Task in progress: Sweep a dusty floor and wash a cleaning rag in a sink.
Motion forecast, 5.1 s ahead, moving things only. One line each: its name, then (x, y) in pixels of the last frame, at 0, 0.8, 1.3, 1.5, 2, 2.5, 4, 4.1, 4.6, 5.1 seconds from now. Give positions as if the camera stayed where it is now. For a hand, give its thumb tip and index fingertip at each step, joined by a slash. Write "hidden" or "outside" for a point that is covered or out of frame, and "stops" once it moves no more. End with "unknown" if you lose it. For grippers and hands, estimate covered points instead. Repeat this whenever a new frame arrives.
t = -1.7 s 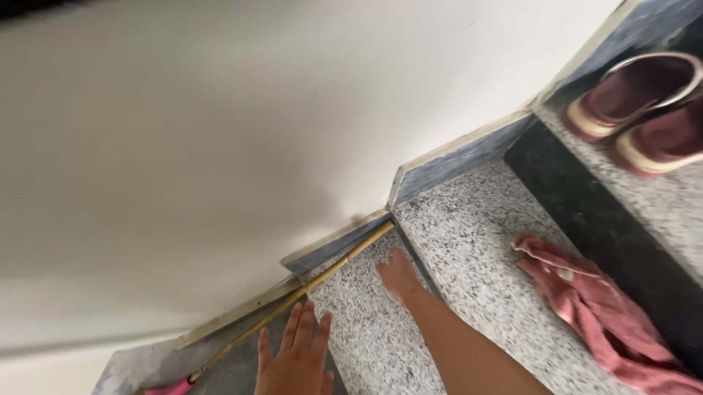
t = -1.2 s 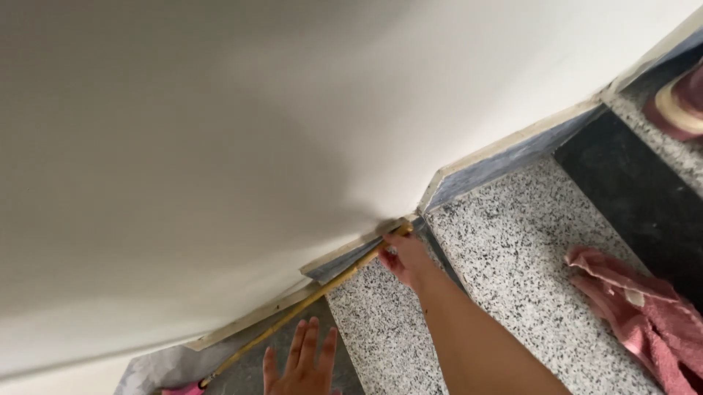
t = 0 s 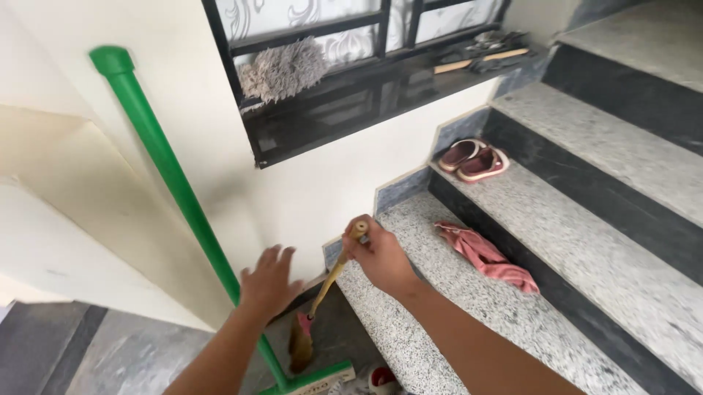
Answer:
grass broom with bamboo handle and pink collar: (324, 287) (373, 300) (402, 288) (427, 286) (509, 286) (573, 268) hidden hidden outside outside
green long-handled floor squeegee: (233, 287) (227, 290) (264, 288) (274, 269) (412, 190) (481, 118) outside stops
left hand: (300, 284)/(290, 249) (239, 243)/(213, 210) (268, 242)/(282, 214) (298, 213)/(317, 181) (405, 127)/(440, 101) (464, 51)/(502, 20) (289, 306)/(297, 314) (294, 324)/(295, 323) outside outside
right hand: (344, 239)/(348, 238) (378, 249)/(387, 243) (444, 201)/(454, 207) (494, 166)/(514, 166) (606, 121)/(628, 123) (623, 92)/(655, 90) (249, 303)/(252, 327) (252, 329)/(254, 348) outside (284, 387)/(288, 392)

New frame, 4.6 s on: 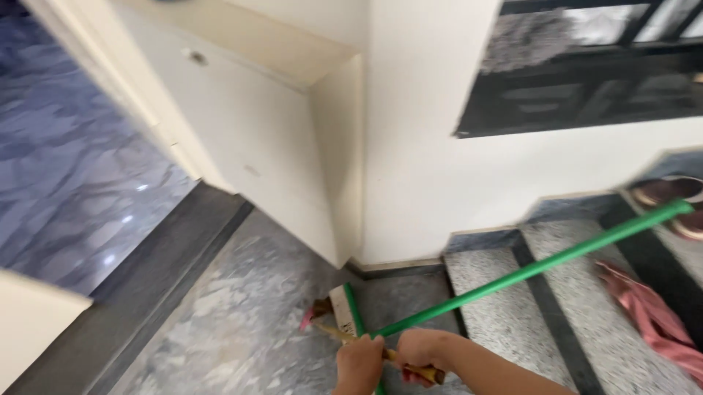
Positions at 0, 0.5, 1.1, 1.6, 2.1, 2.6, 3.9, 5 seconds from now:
grass broom with bamboo handle and pink collar: (338, 334) (335, 343) (339, 301) outside outside outside (161, 349) outside
left hand: (378, 348)/(373, 349) outside/(238, 373) outside outside outside outside outside outside
right hand: (397, 364)/(403, 375) (416, 334)/(416, 340) (394, 316)/(400, 317) outside/(355, 392) outside outside/(357, 390) (246, 285)/(252, 278) (203, 338)/(213, 326)

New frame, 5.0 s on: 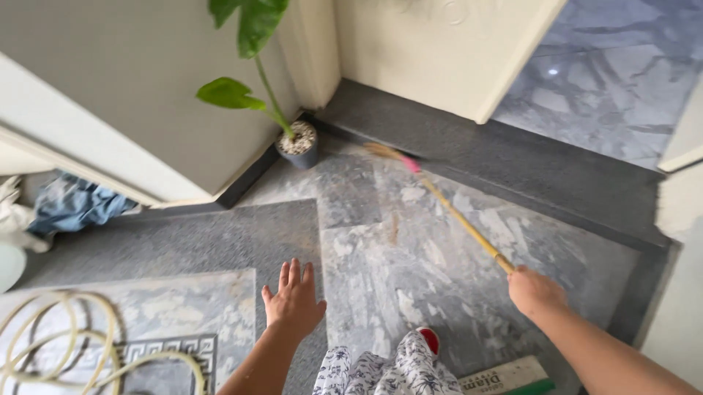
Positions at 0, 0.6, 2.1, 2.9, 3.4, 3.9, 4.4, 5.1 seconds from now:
grass broom with bamboo handle and pink collar: (445, 202) (365, 244) (369, 291) (262, 263) (300, 284) (335, 187) (392, 158) (288, 181)
left hand: (322, 307)/(307, 265) (268, 340)/(256, 294) (245, 381)/(219, 339) (198, 383)/(164, 351) (228, 344)/(189, 321) (258, 313)/(219, 293) (282, 278)/(248, 251) (265, 295)/(227, 275)
right hand: (511, 274)/(521, 278) (425, 327)/(438, 339) (414, 341)/(426, 358) (335, 293)/(347, 299) (394, 204)/(379, 211) (433, 127)/(411, 130) (463, 161)/(462, 160) (373, 175)/(376, 180)

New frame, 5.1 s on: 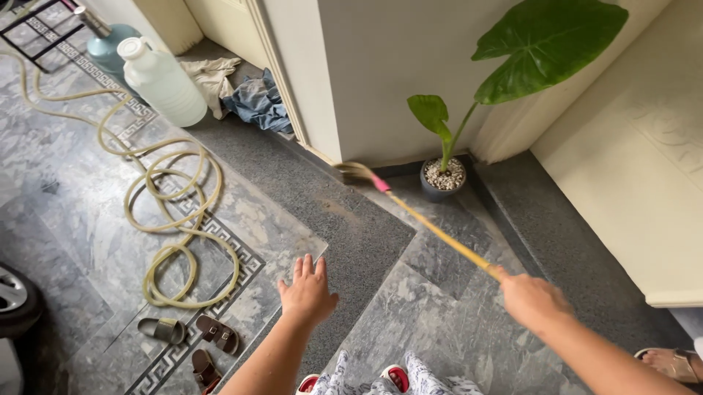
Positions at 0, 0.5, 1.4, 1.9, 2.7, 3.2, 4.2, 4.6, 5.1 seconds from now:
grass broom with bamboo handle and pink collar: (420, 218) (406, 249) (492, 297) (419, 327) outside outside (475, 382) (354, 305) (287, 261)
left hand: (335, 298)/(320, 256) (311, 320)/(292, 278) (294, 330)/(289, 282) (249, 342)/(249, 292) (325, 373)/(342, 325) (330, 383)/(346, 333) (282, 352)/(291, 304) (254, 335)/(257, 287) (210, 330)/(206, 285)
right hand: (503, 280)/(500, 283) (457, 295)/(459, 286) outside outside outside unknown

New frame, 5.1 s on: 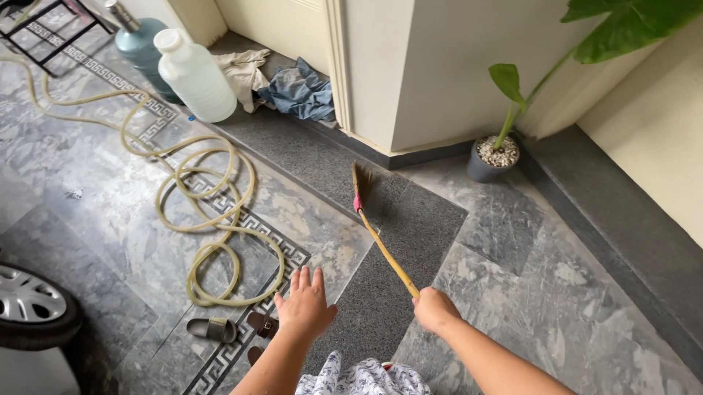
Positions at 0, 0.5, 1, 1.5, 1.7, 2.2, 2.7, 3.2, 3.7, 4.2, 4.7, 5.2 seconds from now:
grass broom with bamboo handle and pink collar: (378, 241) (448, 250) (611, 308) (511, 277) (528, 256) (484, 243) (411, 231) (419, 229) (428, 198) (402, 207) (392, 199) (375, 200)
left hand: (334, 310)/(317, 266) (368, 302)/(355, 256) (437, 318)/(424, 267) (450, 335)/(431, 282) (441, 324)/(419, 273) (385, 278)/(369, 236) (343, 247)/(330, 210) (339, 242)/(327, 206) (347, 238)/(331, 203) (336, 247)/(313, 217) (336, 255)/(309, 227) (343, 260)/(316, 231)
right hand: (415, 298)/(421, 304) (534, 339)/(534, 334) outside (609, 370)/(613, 372) (621, 347)/(628, 350) (545, 310)/(550, 316) (472, 299)/(477, 304) (498, 302)/(502, 300) (522, 271)/(522, 260) (458, 249)/(454, 243) (448, 242)/(445, 237) (435, 239)/(434, 239)

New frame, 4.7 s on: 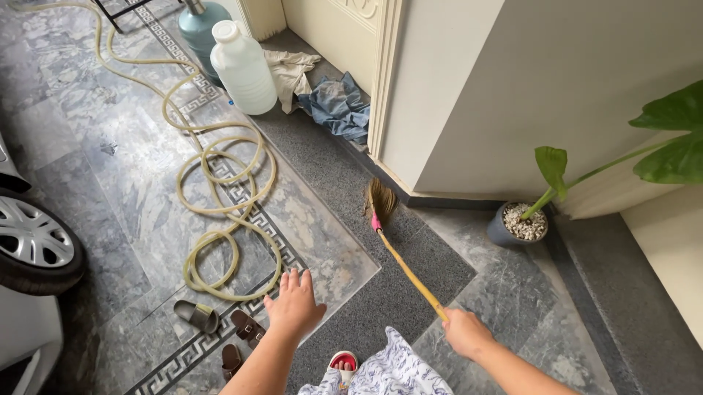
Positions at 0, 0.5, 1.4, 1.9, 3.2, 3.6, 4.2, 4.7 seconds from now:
grass broom with bamboo handle and pink collar: (398, 258) (379, 256) (394, 263) (406, 246) (392, 261) (414, 251) (410, 260) (366, 237)
left hand: (323, 311)/(304, 272) (327, 320)/(309, 279) (321, 321)/(301, 281) (315, 331)/(294, 291) (315, 321)/(296, 281) (320, 311)/(306, 270) (315, 305)/(303, 265) (284, 315)/(271, 275)
right hand: (443, 324)/(442, 316) (430, 317)/(429, 316) (476, 318)/(469, 304) (476, 300)/(471, 288) (473, 315)/(467, 301) (508, 327)/(500, 310) (501, 333)/(492, 316) (424, 289)/(416, 277)

